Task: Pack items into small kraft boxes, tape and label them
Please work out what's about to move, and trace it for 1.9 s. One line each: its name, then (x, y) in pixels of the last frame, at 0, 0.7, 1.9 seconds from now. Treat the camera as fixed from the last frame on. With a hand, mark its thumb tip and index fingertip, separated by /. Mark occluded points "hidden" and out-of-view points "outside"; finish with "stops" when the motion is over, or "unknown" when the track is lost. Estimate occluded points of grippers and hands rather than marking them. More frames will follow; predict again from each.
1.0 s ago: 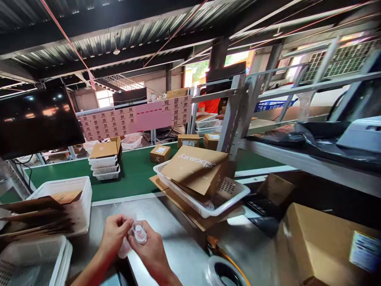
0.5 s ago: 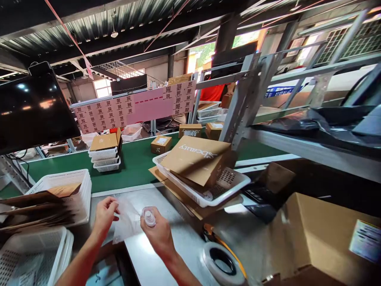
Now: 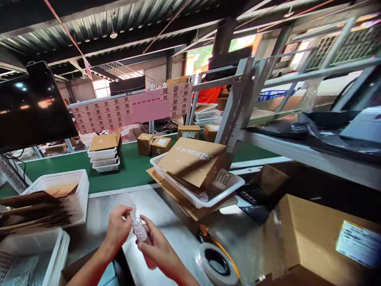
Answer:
small white bottle: (140, 232) (158, 260) (173, 252)
clear plastic pouch: (131, 218) (144, 250) (169, 252)
left hand: (129, 215)/(135, 212) (145, 222)/(148, 229) (174, 231)/(179, 246)
right hand: (141, 244)/(135, 219) (155, 256)/(149, 246) (179, 275)/(169, 258)

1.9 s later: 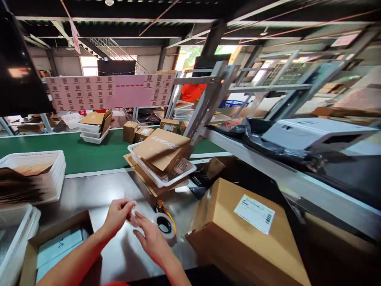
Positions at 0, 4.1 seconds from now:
small kraft box: (61, 250) (107, 242)
tape roll with yellow dispenser: (165, 224) (154, 235)
left hand: (137, 200)/(139, 211) (84, 235)/(92, 224)
right hand: (136, 231)/(130, 221) (157, 230)/(156, 226)

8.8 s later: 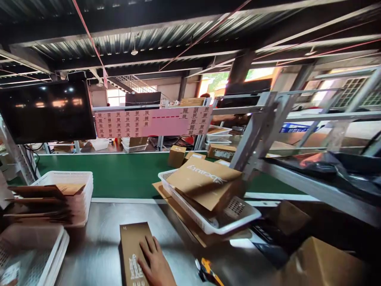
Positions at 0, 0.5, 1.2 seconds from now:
shipping label: (40, 221) (106, 271) (130, 274)
right hand: (140, 258)/(139, 241) (117, 256)/(113, 243) (128, 263)/(123, 265)

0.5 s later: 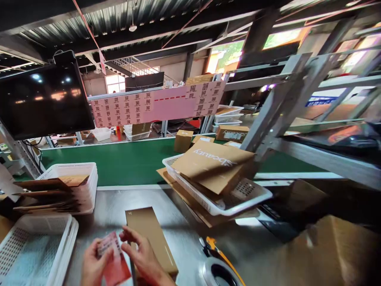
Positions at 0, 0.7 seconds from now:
shipping label: (113, 258) (136, 261)
left hand: (108, 249)/(104, 248) (132, 245)/(132, 248)
right hand: (124, 243)/(120, 231) (135, 248)/(130, 250)

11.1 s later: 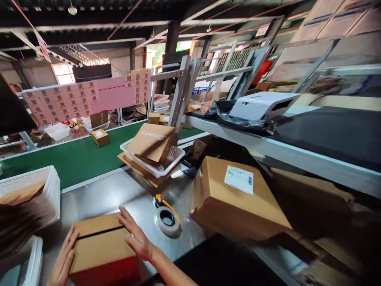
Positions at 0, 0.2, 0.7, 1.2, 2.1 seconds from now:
tape roll with yellow dispenser: (168, 218) (168, 218) (164, 224) (145, 209) (112, 252)
small kraft box: (102, 246) (104, 265) (113, 248) (111, 250) (90, 257)
left hand: (74, 251)/(78, 233) (74, 278)/(77, 258) (83, 265)/(89, 244) (86, 263)/(93, 244) (93, 233)/(100, 243)
right hand: (126, 238)/(118, 217) (131, 265)/(120, 239) (160, 215)/(163, 218) (147, 209)/(144, 196) (130, 239)/(110, 242)

